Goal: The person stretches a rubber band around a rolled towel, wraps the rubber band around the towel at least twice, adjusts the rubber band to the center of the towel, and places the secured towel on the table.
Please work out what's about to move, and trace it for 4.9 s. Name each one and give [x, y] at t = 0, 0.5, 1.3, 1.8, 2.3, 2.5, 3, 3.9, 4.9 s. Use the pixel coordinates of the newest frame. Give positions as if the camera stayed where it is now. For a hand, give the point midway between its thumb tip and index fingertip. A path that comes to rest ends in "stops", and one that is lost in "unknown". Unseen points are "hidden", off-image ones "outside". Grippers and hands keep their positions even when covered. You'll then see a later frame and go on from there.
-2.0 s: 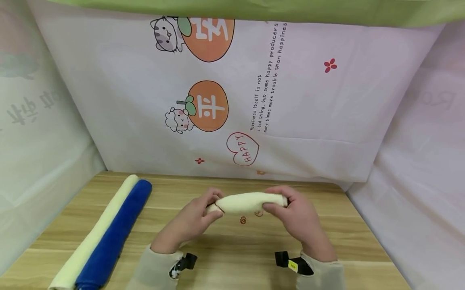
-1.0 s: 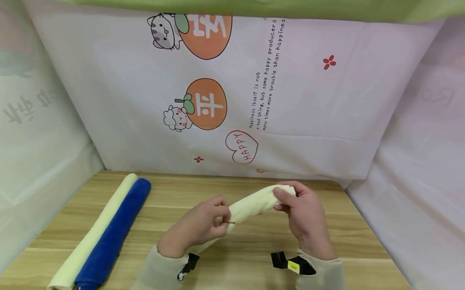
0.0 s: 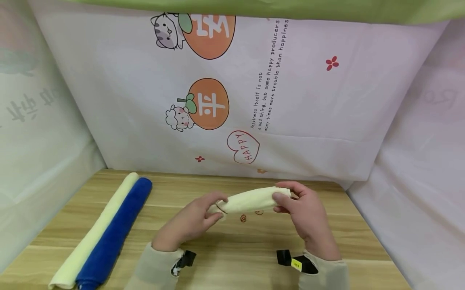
rolled cream towel: [218, 208] [225, 209] [228, 213] [223, 211] [225, 214] [229, 217] [233, 223] [233, 210] [246, 188]
brown rubber band: [220, 209] [230, 210] [231, 215] [227, 211] [228, 214] [232, 216] [237, 226] [234, 210] [246, 188]
left hand: [230, 208] [235, 213] [236, 220] [236, 210] [234, 208] [238, 214] [238, 228] [234, 211] [187, 181]
right hand: [277, 190] [286, 187] [290, 183] [283, 187] [280, 198] [285, 191] [286, 188] [292, 186] [309, 182]

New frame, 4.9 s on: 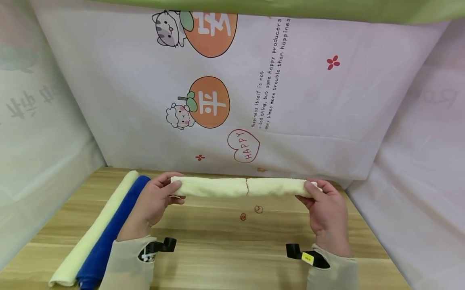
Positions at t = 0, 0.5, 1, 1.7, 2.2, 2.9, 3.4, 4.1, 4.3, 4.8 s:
rolled cream towel: [246, 187] [239, 185] [247, 189] [250, 179] stops
brown rubber band: [247, 187] [239, 185] [249, 189] [251, 179] stops
left hand: [188, 179] [187, 179] [205, 178] [213, 171] [221, 176] [228, 181] [211, 205] [181, 197] [169, 197] [146, 202]
right hand: [310, 181] [298, 182] [298, 187] [298, 179] [278, 177] [280, 182] [290, 199] [276, 198] [275, 202] [274, 205]

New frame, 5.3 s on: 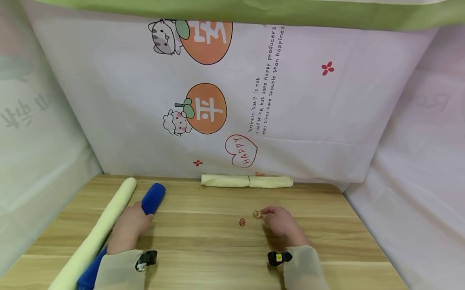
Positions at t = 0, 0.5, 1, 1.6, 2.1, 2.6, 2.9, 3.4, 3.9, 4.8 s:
rolled blue towel: [125, 232] [150, 236] [166, 238] [166, 238] [166, 238] [166, 238] [166, 238] [167, 239] [167, 240] [179, 233]
brown rubber band: [257, 214] [258, 214] [268, 214] [264, 213] [268, 205] [266, 203] [267, 198] [275, 200] [260, 202] [248, 207]
left hand: [150, 210] [175, 216] [199, 224] stops
right hand: [268, 214] [267, 217] [275, 215] [271, 204] [273, 196] [273, 195] [277, 192] [282, 184] [261, 191] [246, 203]

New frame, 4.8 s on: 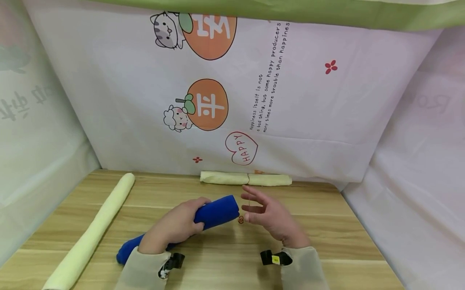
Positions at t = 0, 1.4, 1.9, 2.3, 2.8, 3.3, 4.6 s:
rolled blue towel: [178, 230] [185, 234] [184, 234] [186, 233] [181, 225] [182, 225] [185, 221]
brown rubber band: [248, 205] hidden [228, 211] [230, 214] [225, 210] [220, 204] [210, 202]
left hand: [213, 214] [238, 214] [232, 214] [232, 213] [220, 202] [209, 192] [202, 188]
right hand: [246, 201] [232, 209] [229, 212] [231, 212] [236, 221] [240, 225] [221, 201]

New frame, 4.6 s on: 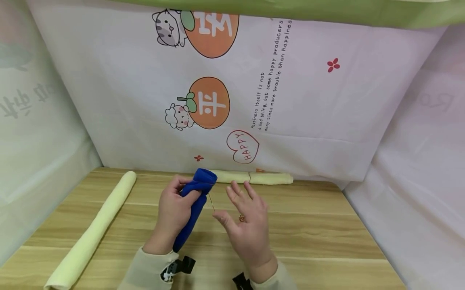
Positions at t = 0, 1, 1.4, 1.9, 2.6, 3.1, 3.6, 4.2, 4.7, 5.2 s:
rolled blue towel: [187, 219] [187, 220] [188, 220] [189, 222] [186, 224] [189, 223] [188, 226] [190, 227] [190, 229] [188, 231]
brown rubber band: [211, 200] [235, 206] [229, 212] [236, 208] [248, 203] [227, 207] [230, 208] [233, 208] [233, 208] [229, 211]
left hand: [204, 186] [221, 206] [230, 215] [233, 218] [228, 211] [232, 209] [234, 216] [232, 209] [235, 216] [232, 216]
right hand: [223, 199] [232, 198] [224, 210] [227, 219] [241, 207] [234, 211] [235, 208] [240, 212] [239, 213] [235, 212]

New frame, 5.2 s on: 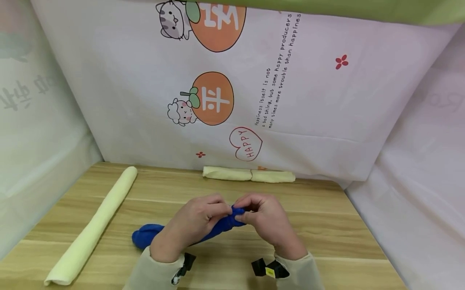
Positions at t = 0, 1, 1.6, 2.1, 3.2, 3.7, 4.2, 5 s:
rolled blue towel: [190, 229] [203, 236] [199, 238] [207, 236] [205, 235] [199, 230] stops
right hand: [239, 211] [252, 208] [244, 213] [254, 210] [253, 205] [242, 209] stops

